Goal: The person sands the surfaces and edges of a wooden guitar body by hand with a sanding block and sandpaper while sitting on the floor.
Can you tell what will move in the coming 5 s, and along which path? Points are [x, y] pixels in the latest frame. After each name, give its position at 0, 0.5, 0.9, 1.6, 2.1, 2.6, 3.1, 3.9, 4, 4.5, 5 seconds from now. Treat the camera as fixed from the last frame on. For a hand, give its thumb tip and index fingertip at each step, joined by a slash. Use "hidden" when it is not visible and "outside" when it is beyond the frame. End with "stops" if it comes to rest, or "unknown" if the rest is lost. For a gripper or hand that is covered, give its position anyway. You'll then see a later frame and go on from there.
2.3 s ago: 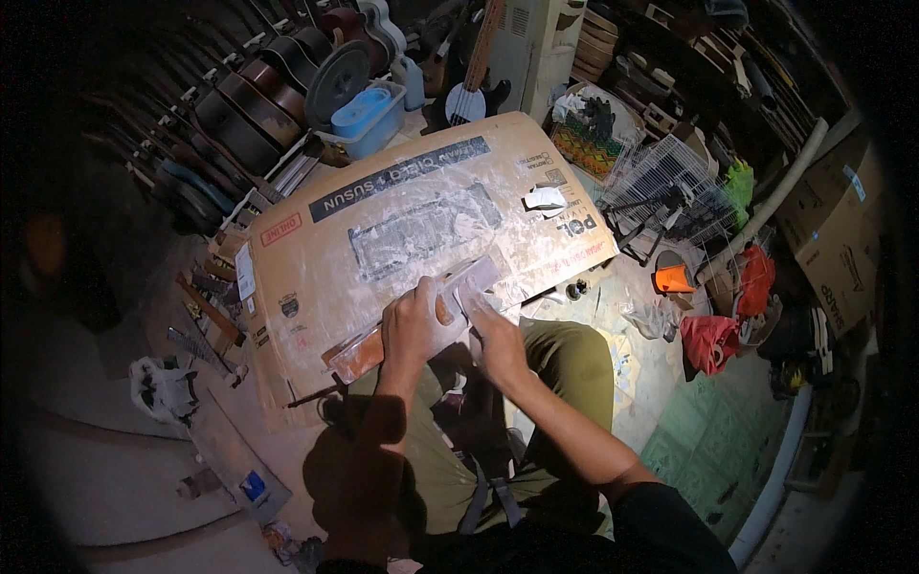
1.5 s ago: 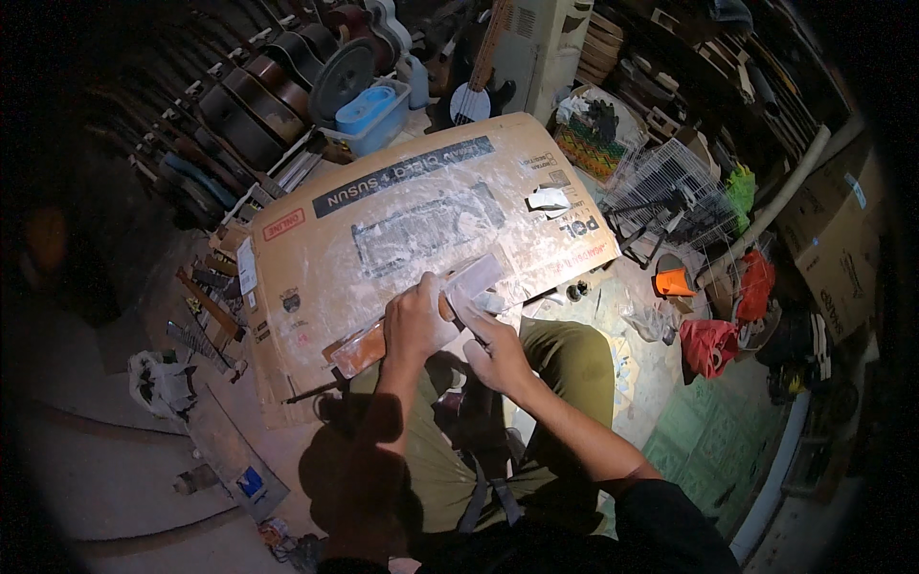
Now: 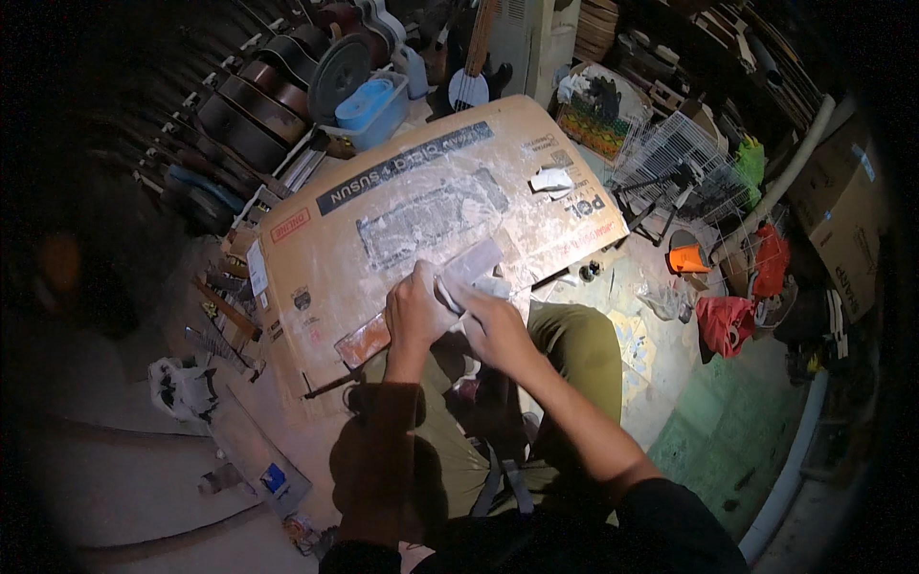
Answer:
left hand: [447, 285]/[428, 279] [440, 278]/[425, 273] [439, 276]/[421, 272] [461, 278]/[428, 263] [459, 277]/[427, 264] [456, 276]/[426, 268] [459, 276]/[426, 266] [460, 276]/[423, 263] [457, 276]/[422, 261] [458, 280]/[423, 259] [459, 282]/[429, 264]
right hand: [472, 318]/[449, 278] [468, 325]/[442, 285] [457, 306]/[436, 269] [482, 295]/[458, 266] [481, 301]/[456, 270] [478, 304]/[454, 268] [483, 295]/[456, 255] [479, 292]/[456, 250] [482, 302]/[459, 260] [479, 299]/[455, 260] [478, 296]/[456, 256]

